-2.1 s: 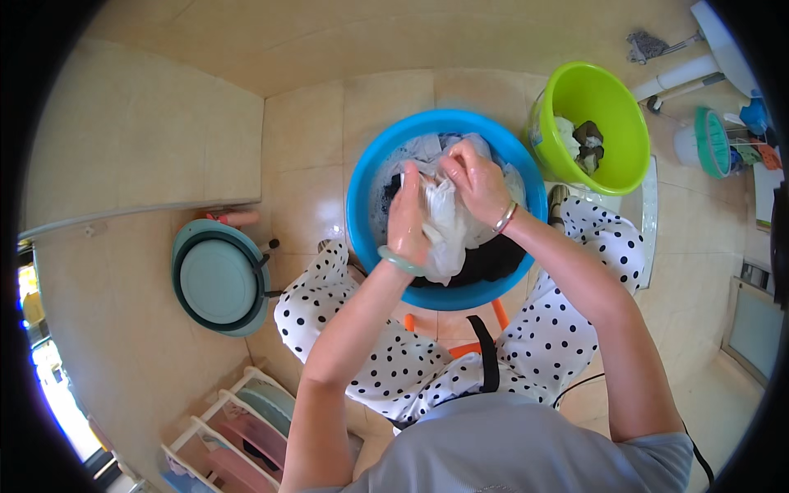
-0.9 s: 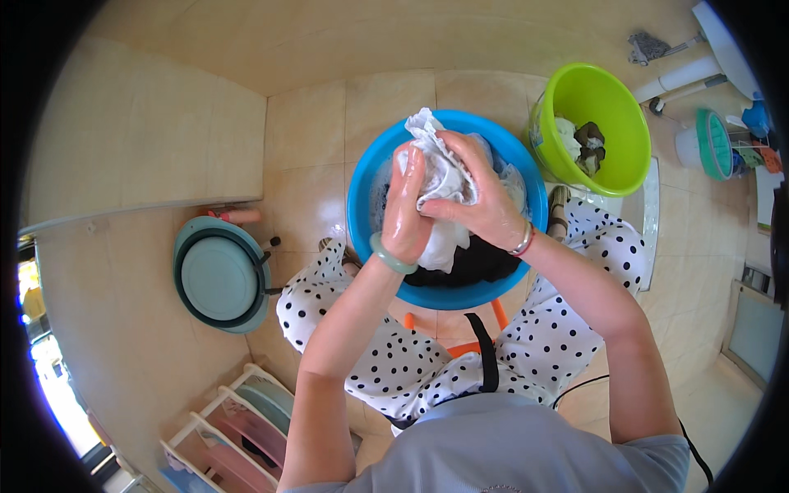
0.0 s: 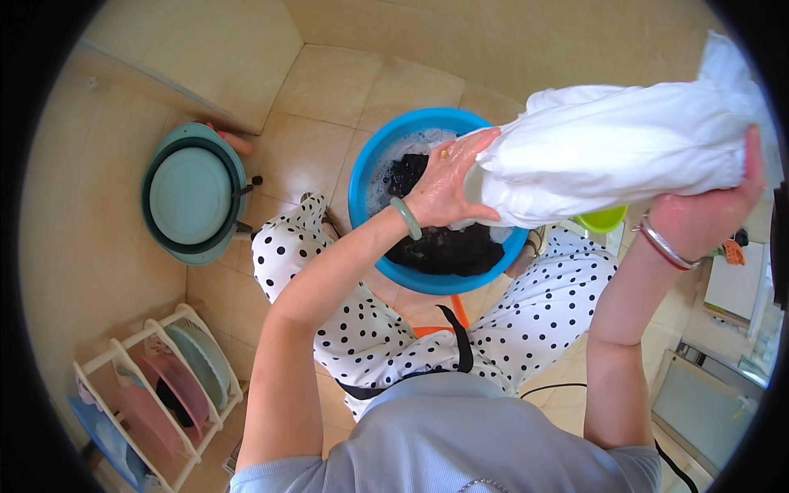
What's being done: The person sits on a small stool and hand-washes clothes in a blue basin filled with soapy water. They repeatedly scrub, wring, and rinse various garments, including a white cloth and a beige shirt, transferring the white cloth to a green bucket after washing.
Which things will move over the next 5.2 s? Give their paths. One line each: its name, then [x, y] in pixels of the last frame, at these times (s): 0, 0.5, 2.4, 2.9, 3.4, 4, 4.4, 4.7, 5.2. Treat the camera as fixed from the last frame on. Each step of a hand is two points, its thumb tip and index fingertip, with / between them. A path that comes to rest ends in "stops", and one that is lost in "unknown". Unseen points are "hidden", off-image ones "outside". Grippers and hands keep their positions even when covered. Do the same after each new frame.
white garment: [610, 145] [474, 183] [463, 190] [492, 194] [470, 184] [460, 193] [489, 184] [496, 179] [467, 183]
left hand: [498, 217]/[494, 130] [430, 183]/[423, 192] [490, 230]/[476, 201] [481, 212]/[494, 215] [487, 253]/[489, 247] [451, 166]/[486, 186] [477, 188]/[510, 203] [504, 211]/[505, 210] [487, 245]/[472, 231]
right hand: [754, 135]/[735, 95] [521, 156]/[535, 139] [486, 198]/[452, 187] [501, 182]/[483, 172] [462, 186]/[466, 169] [506, 169]/[472, 181] [521, 162]/[485, 153] [515, 163]/[493, 156] [464, 184]/[475, 168]

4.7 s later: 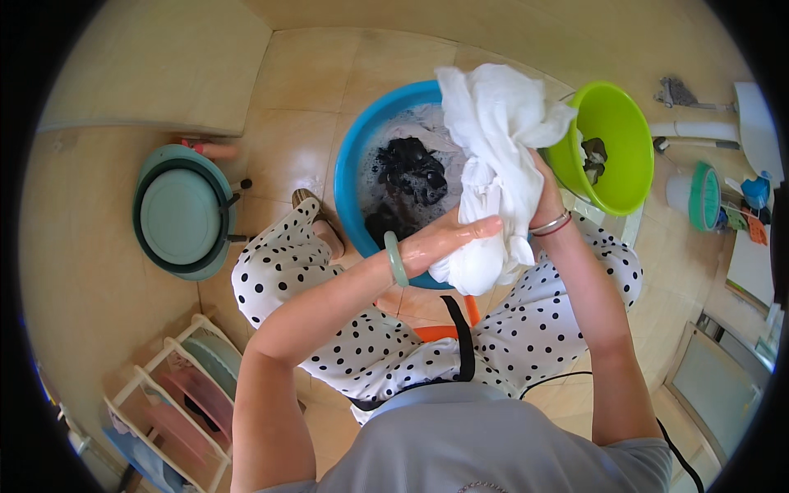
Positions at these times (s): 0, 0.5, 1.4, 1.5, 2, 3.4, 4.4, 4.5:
white garment: [497, 173] [466, 169] [459, 202] [452, 202] [451, 191] [467, 193] [464, 207] [468, 208]
left hand: [505, 222]/[510, 209] [493, 241]/[476, 223] [480, 178]/[477, 161] [475, 178]/[474, 166] [429, 158]/[455, 160] [475, 159]/[488, 161] [482, 196]/[470, 160] [490, 197]/[473, 156]
right hand: [521, 149]/[493, 140] [462, 171]/[476, 150] [480, 161]/[475, 174] [490, 164]/[511, 173] [509, 129]/[466, 142] [508, 162]/[512, 123] [474, 164]/[483, 141] [477, 160]/[487, 133]

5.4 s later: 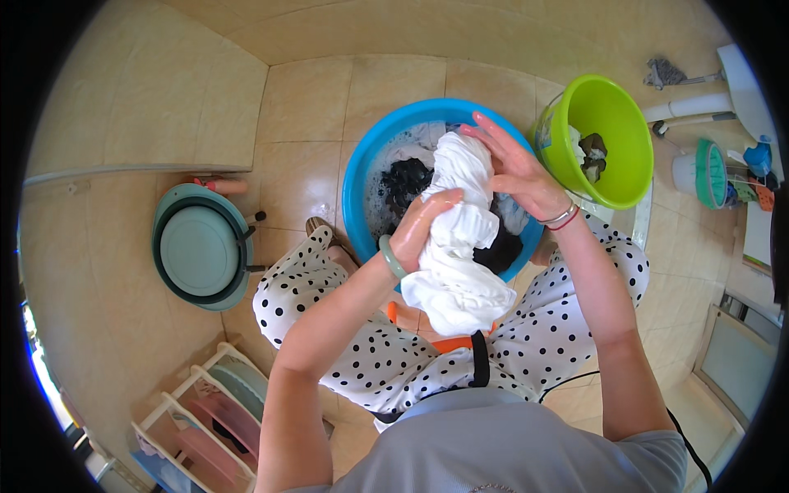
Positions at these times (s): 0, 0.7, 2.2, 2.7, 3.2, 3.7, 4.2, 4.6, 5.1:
white garment: [460, 228] [472, 256] [434, 192] [528, 145] [628, 140] [591, 140] stops
beige shirt: [427, 138] [427, 138] [427, 138] [427, 138] [427, 138] [427, 138] [451, 167] [434, 196] [448, 215]
left hand: [458, 194]/[477, 193] [503, 246]/[502, 215] [412, 155]/[385, 131] [485, 166]/[476, 131] [606, 137]/[616, 105] [466, 126]/[461, 120] [432, 185]/[416, 189] [425, 222]/[425, 217] [433, 249]/[433, 229]
right hand: [492, 185]/[472, 120] [467, 171]/[458, 179] [480, 210]/[450, 202] [568, 166]/[569, 147] [637, 166]/[648, 160] [518, 157]/[517, 146] [450, 217]/[451, 211] [464, 221]/[466, 220] [486, 205]/[484, 192]

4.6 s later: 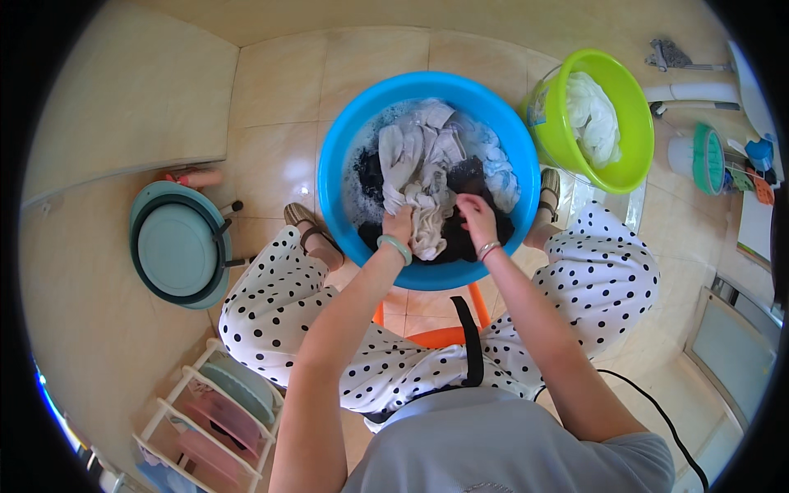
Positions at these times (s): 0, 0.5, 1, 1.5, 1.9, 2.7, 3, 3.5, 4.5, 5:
beige shirt: [419, 179] [430, 215] [420, 190] [440, 192] [427, 231] [483, 244] [442, 232] [464, 212] [491, 235] [500, 234]
left hand: [411, 205]/[411, 199] [420, 235]/[420, 213] [427, 208]/[429, 202] [456, 238]/[456, 227] [402, 201]/[404, 207] [469, 249]/[501, 231] [440, 238]/[453, 226] [421, 151]/[433, 160] [450, 211]/[437, 207] [457, 191]/[467, 208]
right hand: [453, 204]/[455, 202] [477, 187]/[475, 173] [436, 250]/[427, 238] [476, 179]/[477, 182] [504, 166]/[491, 157] [491, 171]/[475, 182] [482, 179]/[474, 172] [461, 247]/[456, 232] [473, 185]/[475, 180] [517, 159]/[514, 153]

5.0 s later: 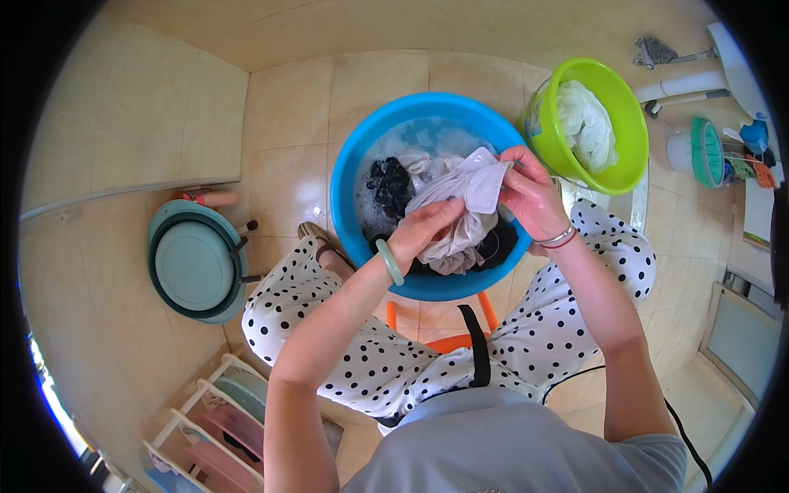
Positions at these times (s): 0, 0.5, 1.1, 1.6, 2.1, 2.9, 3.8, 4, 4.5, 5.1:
beige shirt: [459, 207] [454, 208] [450, 227] [453, 207] [453, 219] [461, 219] [433, 200] [428, 189] [449, 183] [450, 195]
left hand: [455, 200]/[466, 217] [446, 187]/[452, 199] [419, 168]/[427, 179] [417, 165]/[440, 181] [430, 178]/[451, 184] [436, 172]/[449, 178] [394, 154]/[415, 148] [361, 154]/[367, 147] [432, 189]/[416, 168] [402, 148]/[409, 152]
right hand: [506, 166]/[503, 161] [484, 185]/[488, 180] [463, 185]/[456, 176] [423, 211]/[427, 208] [441, 171]/[445, 177] [450, 167]/[451, 172] [473, 181]/[473, 172] [484, 162]/[484, 173] [505, 151]/[493, 154] [466, 186]/[476, 155]

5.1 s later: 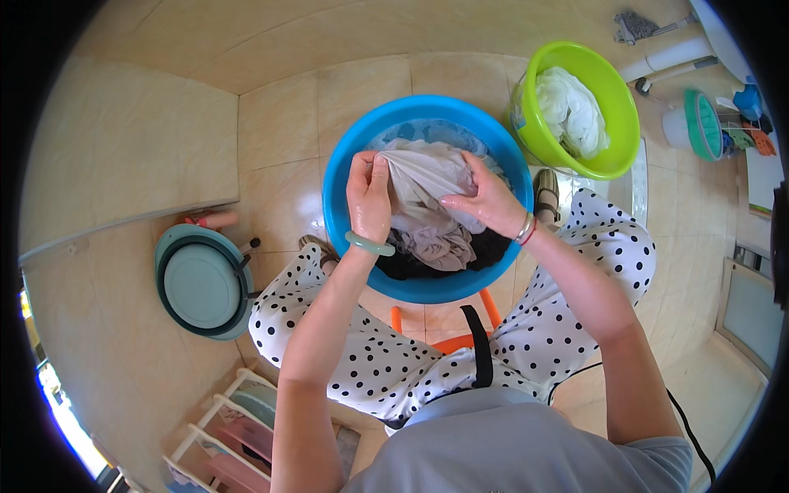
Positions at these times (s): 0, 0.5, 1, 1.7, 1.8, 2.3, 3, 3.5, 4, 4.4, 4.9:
beige shirt: [432, 200] [430, 198] [438, 203] [434, 210] [440, 221] [444, 212] [434, 211] [434, 217] [437, 227] [440, 229] [447, 228]
left hand: [379, 159]/[387, 162] [418, 180]/[434, 181] [407, 194]/[422, 199] [472, 243]/[463, 226] [474, 244]/[469, 243] [438, 201]/[444, 213] [429, 197]/[445, 205] [412, 202]/[437, 209] [440, 228]/[436, 223] [435, 223]/[439, 234] [446, 227]/[437, 232]
right hand: [447, 189]/[455, 157] [424, 182]/[434, 187] [461, 152]/[458, 156] [465, 170]/[458, 185] [466, 179]/[460, 183] [494, 151]/[469, 157] [431, 202]/[439, 206] [424, 214]/[437, 220] [459, 208]/[467, 184] [450, 213]/[464, 213] [479, 214]/[485, 210]

